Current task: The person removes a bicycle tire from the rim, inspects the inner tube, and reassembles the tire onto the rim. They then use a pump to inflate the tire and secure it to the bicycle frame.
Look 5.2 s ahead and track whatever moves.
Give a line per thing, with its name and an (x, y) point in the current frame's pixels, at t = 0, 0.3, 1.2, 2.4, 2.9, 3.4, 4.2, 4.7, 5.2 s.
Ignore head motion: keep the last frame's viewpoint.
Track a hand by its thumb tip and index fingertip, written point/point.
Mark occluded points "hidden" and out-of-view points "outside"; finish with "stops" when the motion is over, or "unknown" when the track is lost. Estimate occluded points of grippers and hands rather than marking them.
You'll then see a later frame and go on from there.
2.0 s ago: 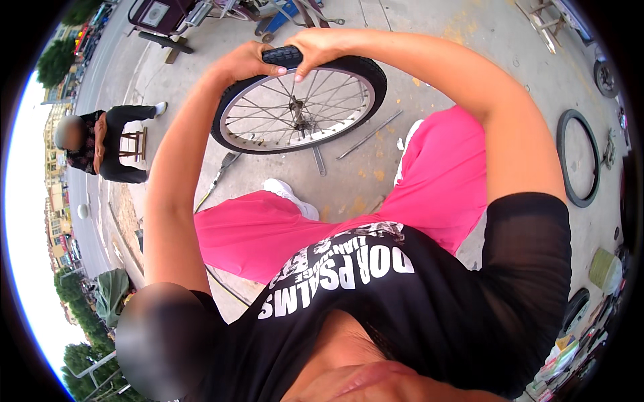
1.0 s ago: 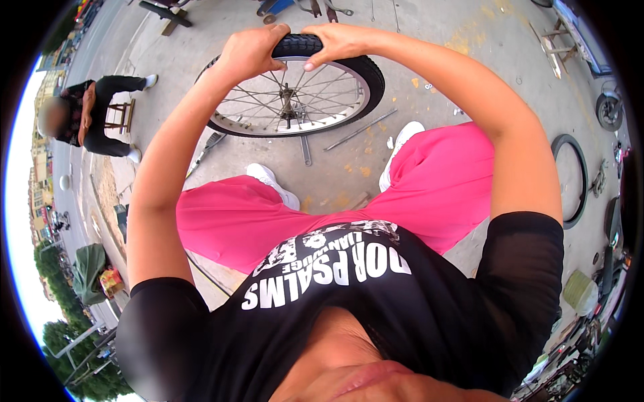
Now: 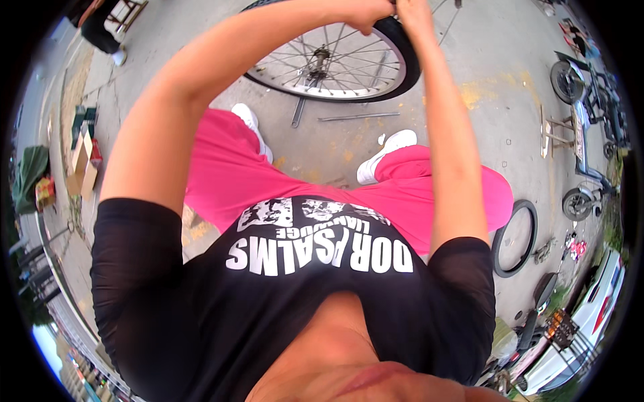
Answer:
spoked bicycle wheel with black tire: (324, 52) (328, 57) (358, 61) (359, 73) (355, 61) (329, 64) (352, 81) stops
left hand: (365, 28)/(370, 16) outside outside/(334, 13) (388, 6)/(373, 23) (362, 5)/outside (288, 31)/(278, 23) (303, 58)/(300, 61) (302, 66)/(300, 70) (306, 93)/(302, 97)
right hand: outside (412, 13)/(405, 29) (416, 3)/(412, 20) (398, 94)/(393, 98) (354, 81)/(343, 88) (352, 70)/(349, 80) (369, 68)/(374, 76) (327, 110)/(325, 109) (322, 109)/(322, 109)

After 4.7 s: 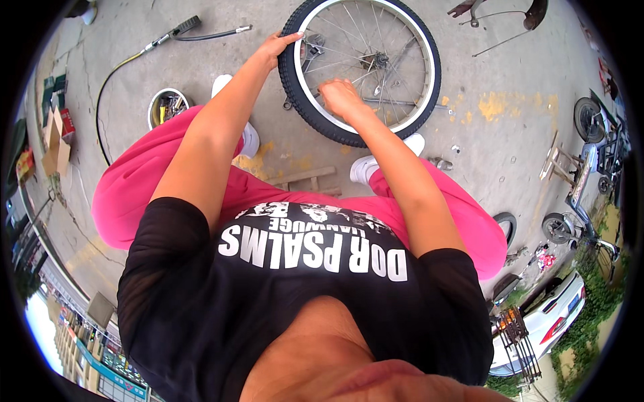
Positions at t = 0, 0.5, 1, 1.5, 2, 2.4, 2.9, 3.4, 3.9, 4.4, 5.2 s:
spoked bicycle wheel with black tire: (360, 66) (357, 64) (359, 70) (360, 67) (360, 70) (360, 70) (361, 69) (361, 69) (358, 65) (359, 66) (359, 51)
left hand: (302, 34)/(299, 36) (303, 70)/(297, 71) (302, 72)/(296, 74) (265, 54)/(298, 66) (265, 53)/(296, 64) (266, 70)/(301, 74) (265, 70)/(298, 73) (267, 65)/(301, 72) (265, 65)/(298, 66) (264, 59)/(298, 64) (302, 70)/(297, 69)
right hand: (326, 94)/(323, 90) (319, 91)/(319, 89) (309, 97)/(310, 96) (307, 91)/(308, 89) (306, 88)/(305, 87) (308, 85)/(305, 83) (309, 89)/(302, 86) (313, 84)/(308, 84) (396, 61)/(398, 68) (352, 72)/(371, 84) (382, 62)/(404, 67)

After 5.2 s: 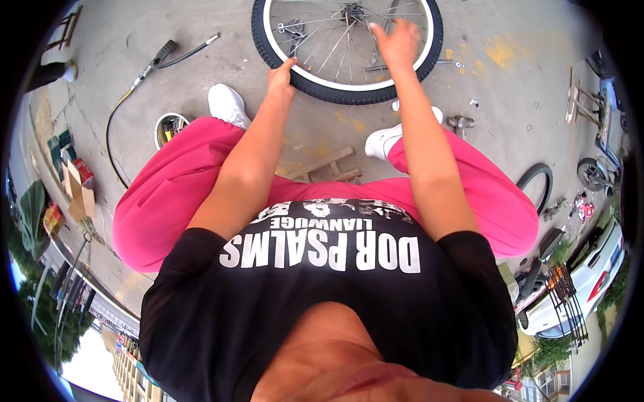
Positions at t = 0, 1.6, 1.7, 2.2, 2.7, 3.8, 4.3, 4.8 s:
spoked bicycle wheel with black tire: (347, 25) (347, 21) (348, 20) (347, 18) (343, 16) (340, 18) stops
left hand: (296, 59)/(290, 60) (281, 50)/(284, 54) (280, 50)/(282, 55) (262, 44)/(278, 48) (262, 33)/(279, 35) (262, 33)/(282, 37) (267, 37)/(281, 44) (285, 39)/(284, 41)
right hand: (373, 30)/(397, 30) (429, 59)/(413, 61) (426, 57)/(413, 62) (417, 49)/(416, 54) (416, 52)/(413, 57) (360, 36)/(368, 31) (301, 45)/(300, 45) (300, 43)/(298, 44)

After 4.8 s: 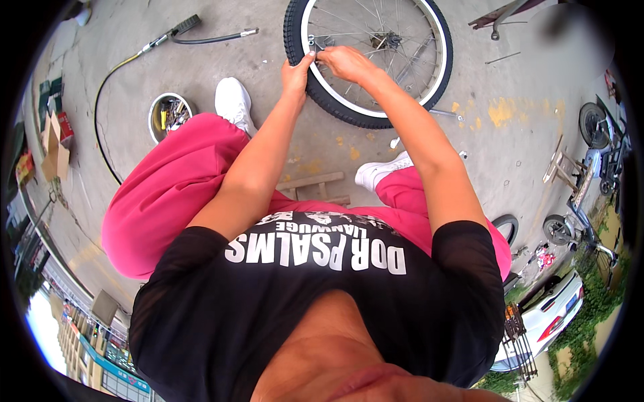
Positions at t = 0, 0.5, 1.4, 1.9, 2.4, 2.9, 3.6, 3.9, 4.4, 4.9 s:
left hand: (314, 53)/(311, 53) (308, 57)/(306, 57) (271, 45)/(277, 49) (191, 13)/(169, 15) unknown
right hand: (326, 61)/(323, 60) (317, 64)/(318, 65) (357, 54)/(354, 46) (364, 70)/(365, 62) (427, 86)/(429, 82) (431, 86)/(429, 82) (417, 79)/(420, 68) (439, 98)/(442, 96) (440, 87)/(437, 86) (454, 95)/(454, 97)

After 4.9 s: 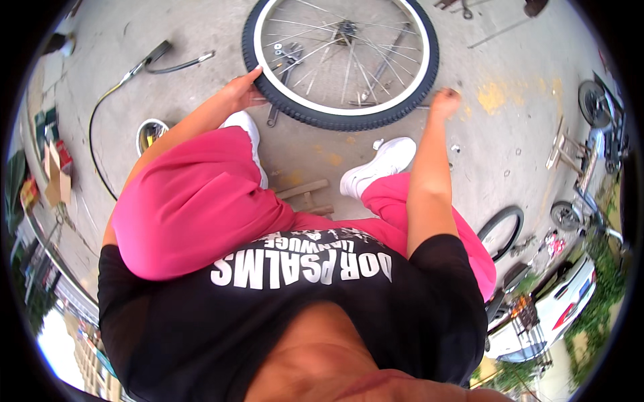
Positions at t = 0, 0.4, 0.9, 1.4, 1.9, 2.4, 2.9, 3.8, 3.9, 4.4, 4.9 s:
small metal valve nut: hidden hidden hidden hidden hidden hidden (383, 43) (298, 57) (298, 58) (293, 59) (290, 58)
left hand: (259, 66)/(264, 78) (275, 68)/(278, 60) (280, 72)/(281, 68) (279, 72)/(280, 67) (278, 70)/(286, 65) (275, 73)/(282, 66) (282, 74)/(282, 69) stops
right hand: (442, 86)/(442, 88) (314, 53)/(310, 47) (292, 65)/(290, 63) (293, 58)/(292, 54) (413, 105)/(415, 102) (394, 93)/(402, 88) (382, 45)/(390, 42) (300, 55)/(301, 55) (301, 54)/(301, 53) (296, 57)/(297, 55) (294, 57)/(298, 54)

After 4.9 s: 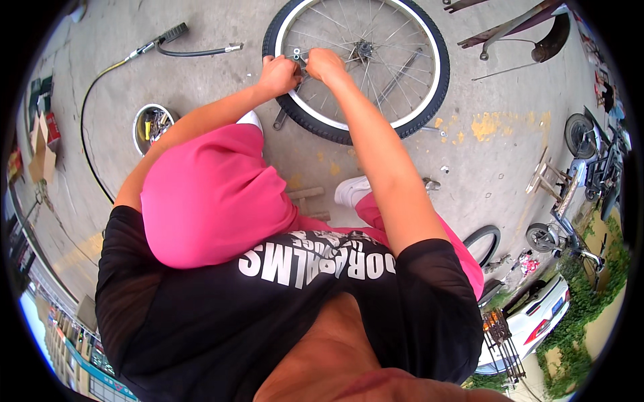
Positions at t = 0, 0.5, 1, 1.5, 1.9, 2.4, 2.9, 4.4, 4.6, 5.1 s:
small metal valve nut: (305, 65) (307, 68) (306, 71) (305, 68) (303, 69) (302, 73) (303, 78) stops
right hand: (310, 65)/(313, 64) (316, 69)/(314, 69) (304, 66)/(311, 76) (302, 64)/(314, 77) (304, 67)/(312, 73) (304, 68)/(312, 73) (301, 79)/(300, 78) (308, 84)/(308, 81) stops

